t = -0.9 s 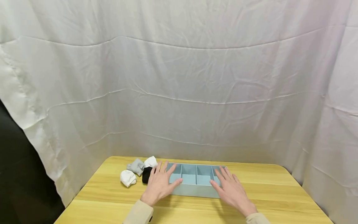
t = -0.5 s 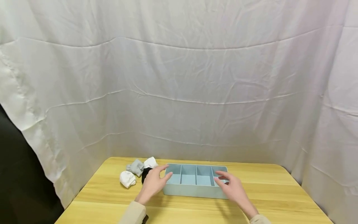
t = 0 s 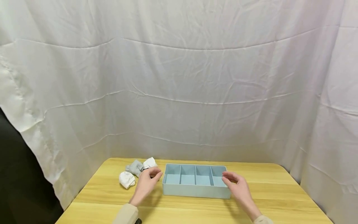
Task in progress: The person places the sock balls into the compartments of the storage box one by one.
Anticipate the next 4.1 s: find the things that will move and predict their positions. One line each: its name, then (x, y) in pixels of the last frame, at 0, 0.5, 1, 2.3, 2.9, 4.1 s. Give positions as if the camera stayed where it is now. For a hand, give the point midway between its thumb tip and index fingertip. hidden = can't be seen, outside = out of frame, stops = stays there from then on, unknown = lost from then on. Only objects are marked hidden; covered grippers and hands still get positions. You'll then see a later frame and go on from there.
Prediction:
white sock ball: (127, 180) (127, 180) hidden (127, 181) (127, 180) (132, 173)
left hand: (163, 172) (156, 172) (145, 172) (129, 172) (130, 176) (133, 168)

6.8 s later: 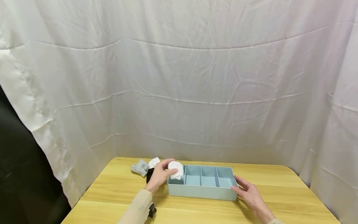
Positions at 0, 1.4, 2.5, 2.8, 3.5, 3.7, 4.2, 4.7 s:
white sock ball: (176, 170) (177, 178) stops
black sock ball: (150, 175) (150, 175) (150, 175) (150, 175) (155, 178) (155, 178) (154, 182) (155, 181)
left hand: (177, 165) (180, 168) (167, 166) (159, 165) (158, 171) (158, 173) (158, 176) (160, 173)

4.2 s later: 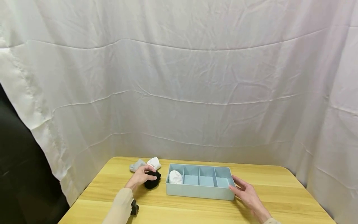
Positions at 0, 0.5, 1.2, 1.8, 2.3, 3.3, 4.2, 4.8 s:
black sock ball: (152, 180) (154, 179) (161, 170) (163, 165) (172, 166) (187, 169) (189, 174) (189, 175)
left hand: (156, 176) (158, 172) (164, 165) (165, 161) (172, 161) (188, 165) (191, 169) (193, 172)

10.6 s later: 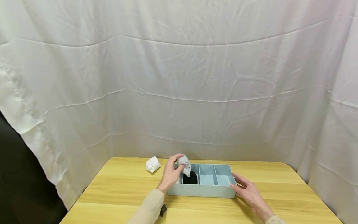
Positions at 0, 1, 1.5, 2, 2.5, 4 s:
gray sock ball: (185, 166) (204, 171) (206, 173) (208, 179) stops
left hand: (185, 160) (204, 166) (206, 170) (206, 168) (202, 167) (154, 160)

